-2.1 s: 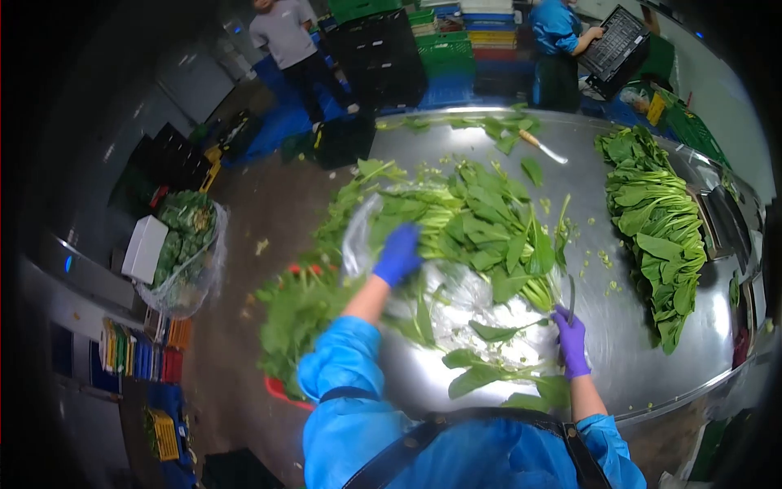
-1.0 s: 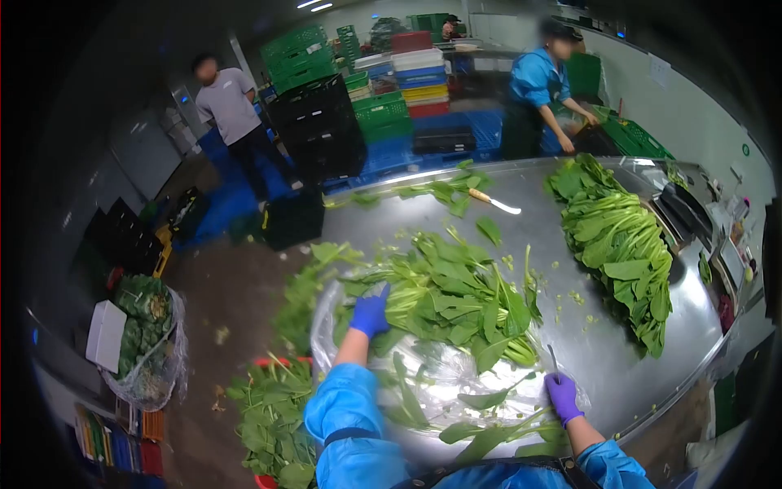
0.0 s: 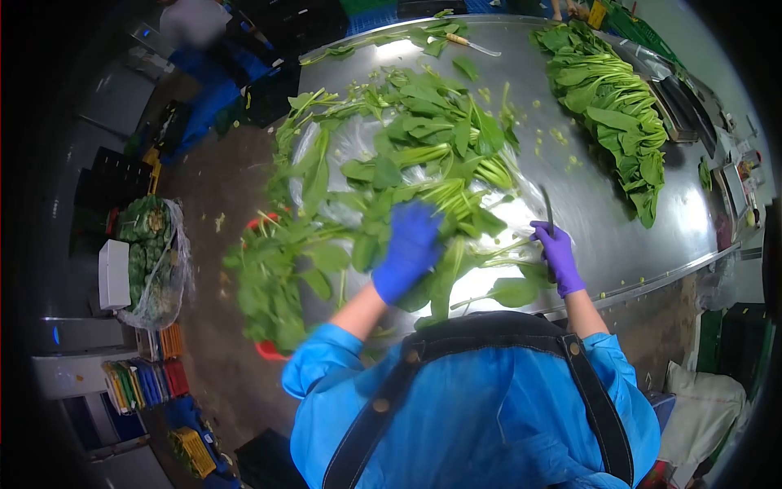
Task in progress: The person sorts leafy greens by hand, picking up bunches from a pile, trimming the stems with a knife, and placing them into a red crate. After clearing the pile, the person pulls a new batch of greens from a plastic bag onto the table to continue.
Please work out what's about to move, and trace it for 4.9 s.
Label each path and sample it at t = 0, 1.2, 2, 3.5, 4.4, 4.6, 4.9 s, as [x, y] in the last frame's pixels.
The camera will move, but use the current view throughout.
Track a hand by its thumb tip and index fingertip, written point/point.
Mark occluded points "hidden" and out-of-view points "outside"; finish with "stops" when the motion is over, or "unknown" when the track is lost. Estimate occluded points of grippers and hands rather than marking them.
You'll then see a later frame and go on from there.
curved knife with wooden handle: [550, 222] [511, 229] [526, 228] [518, 227] [535, 227] [524, 227] [522, 236]
bunch of trimmed leafy greens: hidden [462, 270] [440, 281] [466, 276] [438, 293] [448, 283] [453, 276]
left hand: [444, 248]/[443, 214] [485, 244]/[483, 233] [380, 230]/[373, 213] [497, 242]/[497, 231] [421, 204]/[425, 192] [471, 238]/[467, 224] [487, 243]/[489, 225]
right hand: [538, 229]/[532, 225] [516, 239]/[509, 220] [514, 234]/[508, 230] [524, 237]/[513, 213] [523, 234]/[514, 226] [515, 237]/[506, 231] [520, 242]/[513, 230]

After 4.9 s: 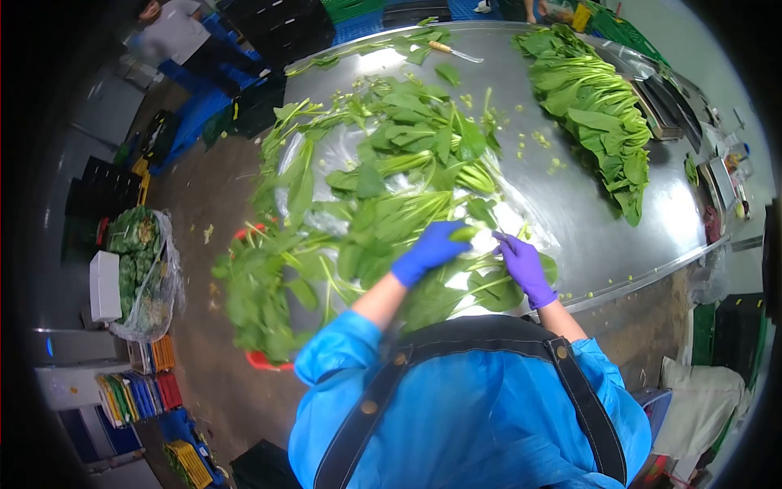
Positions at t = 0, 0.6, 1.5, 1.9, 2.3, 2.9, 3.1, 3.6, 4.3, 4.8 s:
curved knife with wooden handle: [505, 240] [510, 232] [519, 222] [517, 212] [514, 223] [519, 225] [529, 233] [548, 217] [493, 246] [498, 233]
bunch of trimmed leafy greens: [436, 281] [434, 286] [425, 297] [416, 258] [419, 256] [455, 272] [444, 255] [408, 237] [406, 271] [435, 279]
left hand: [469, 247]/[471, 229] [470, 260]/[474, 244] [457, 278]/[457, 256] [436, 202]/[434, 198] [444, 208]/[442, 199] [497, 241]/[495, 221] [465, 208]/[466, 190] [366, 161]/[379, 144] [409, 211]/[409, 198] [448, 225]/[442, 215]
right hand: [503, 245]/[495, 234] [491, 243]/[482, 230] [497, 237]/[501, 234] [494, 225]/[492, 208] [502, 234]/[499, 222] [522, 236]/[515, 207] [531, 235]/[524, 217] [534, 223]/[525, 215] [485, 251]/[479, 251] [489, 242]/[480, 239]

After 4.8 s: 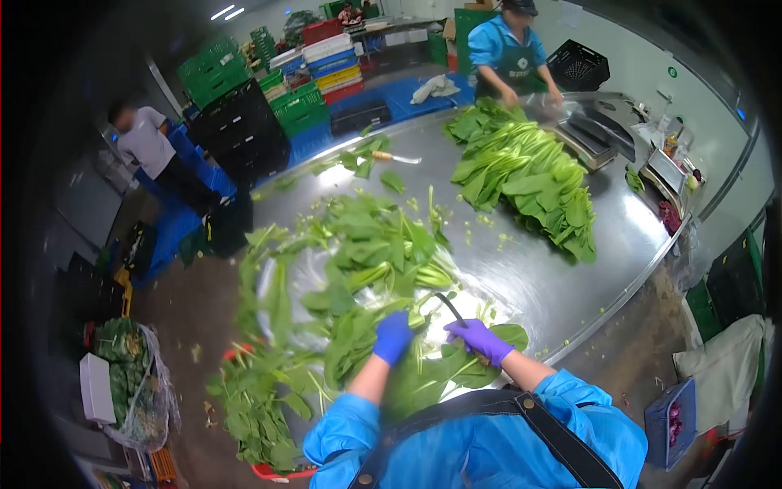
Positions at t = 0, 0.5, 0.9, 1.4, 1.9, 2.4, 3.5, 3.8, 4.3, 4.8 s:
curved knife with wooden handle: [459, 319] [436, 317] [482, 288] [471, 307] [494, 289] [473, 301] [469, 305] [453, 310] [439, 311] [487, 289]
bunch of trimmed leafy greens: [413, 373] [410, 380] [390, 370] [424, 367] [420, 383] [417, 365] [410, 354] [410, 339] [422, 331] [460, 312]
left hand: [416, 323]/[408, 316] [416, 335]/[404, 321] [362, 322]/[349, 308] [446, 339]/[439, 318] [411, 344]/[414, 334] [431, 329]/[425, 311] [399, 311]/[405, 297] [377, 288]/[390, 281] [398, 281]/[398, 271] [414, 277]/[423, 273]
right hand: [453, 329]/[446, 329] [422, 326]/[423, 327] [464, 294]/[465, 303] [455, 324]/[459, 327] [484, 303]/[491, 286] [462, 311]/[455, 300] [456, 310]/[448, 295] [434, 322]/[426, 310] [427, 329]/[426, 304] [472, 309]/[461, 298]

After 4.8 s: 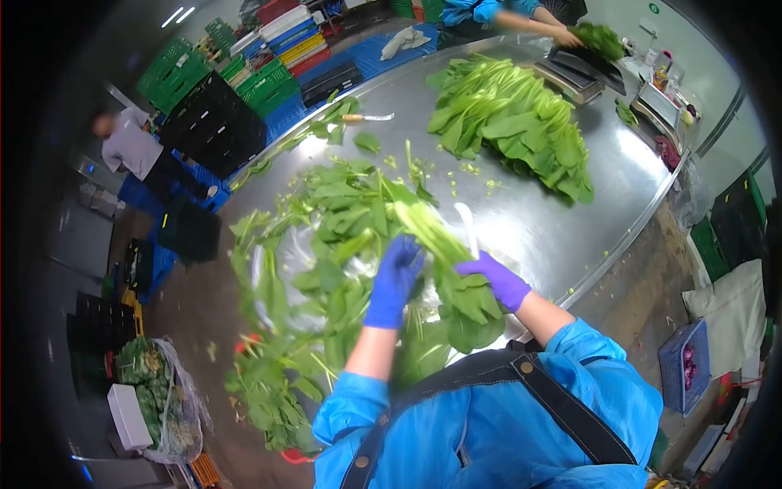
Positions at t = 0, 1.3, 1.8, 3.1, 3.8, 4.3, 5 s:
curved knife with wooden handle: [474, 247] [546, 191] [551, 210] [446, 305] [468, 274] [486, 261] [455, 293]
bunch of trimmed leafy greens: [452, 271] [525, 128] stops
bunch of trimmed leafy greens: hidden hidden hidden [345, 313] [327, 269] [390, 318] [425, 342]
left hand: [395, 244]/[404, 237] [458, 456]/[519, 414] outside/[483, 480] [364, 284]/[360, 275] [328, 247]/[313, 225] [405, 286]/[396, 258] [444, 315]/[436, 293]
right hand: [459, 272]/[448, 259] [533, 201]/[536, 193] [540, 220]/[545, 212] [437, 312]/[424, 318] [457, 281]/[443, 284] [469, 270]/[458, 268] [465, 297]/[447, 281]

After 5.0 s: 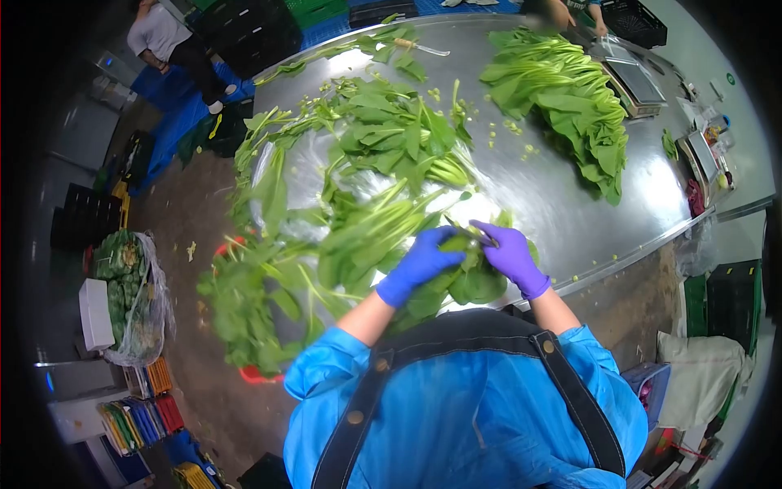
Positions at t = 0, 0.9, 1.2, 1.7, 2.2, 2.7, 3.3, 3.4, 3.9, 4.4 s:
curved knife with wooden handle: [478, 237] [471, 244] [525, 214] [504, 203] [487, 221] [482, 229] [478, 229] [476, 231] [462, 250] [459, 256]
bunch of trimmed leafy greens: [434, 279] [421, 280] [391, 284] [419, 263] [396, 266] [398, 275] [381, 274] [380, 276] [412, 289] [424, 290]
left hand: [462, 256]/[458, 231] [442, 251]/[435, 247] [409, 258]/[402, 245] [446, 229]/[443, 196] [399, 216]/[396, 203] [400, 222]/[394, 213] [360, 229]/[358, 215] [355, 231]/[353, 219] [419, 264]/[419, 247] [446, 272]/[444, 252]
right hand: [487, 245]/[473, 222] [465, 251]/[471, 246] [505, 213]/[511, 217] [477, 218]/[471, 205] [475, 225]/[468, 223] [471, 236]/[465, 236] [470, 240]/[464, 240] [468, 240]/[462, 241] [448, 255]/[439, 241] [462, 258]/[447, 230]

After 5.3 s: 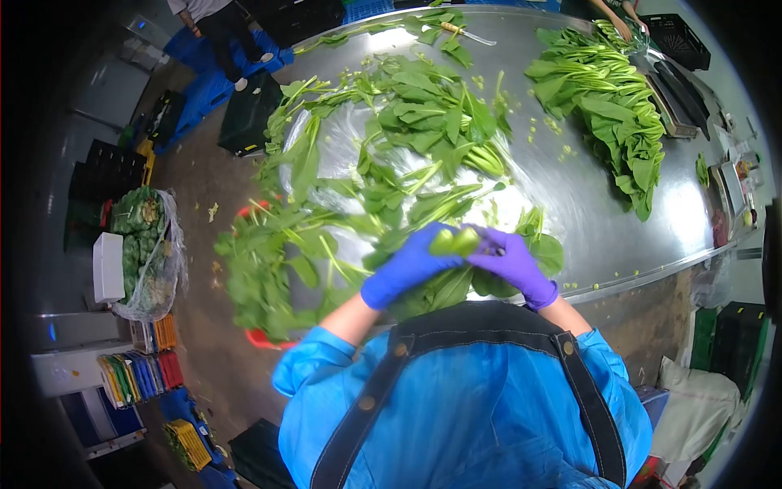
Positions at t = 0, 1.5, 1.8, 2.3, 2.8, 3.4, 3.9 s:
curved knife with wooden handle: [489, 244] [510, 235] [483, 226] [508, 215] [523, 205] [533, 196] [544, 187]
bunch of trimmed leafy greens: [440, 271] [433, 259] [433, 268] [434, 270] [366, 250] [351, 238] [420, 241]
single long green leaf with stalk: hidden hidden hidden hidden [460, 277] [460, 276] [508, 180]
left hand: [458, 258]/[452, 232] [449, 239]/[443, 218] [444, 260]/[449, 225] [445, 262]/[454, 233] [399, 223]/[388, 202] [346, 188]/[351, 172] [437, 202]/[448, 187]
right hand: [477, 251]/[473, 232] [503, 236]/[503, 224] [480, 230]/[473, 204] [486, 224]/[478, 211] [507, 214]/[506, 204] [478, 279]/[484, 277] [521, 199]/[519, 202]

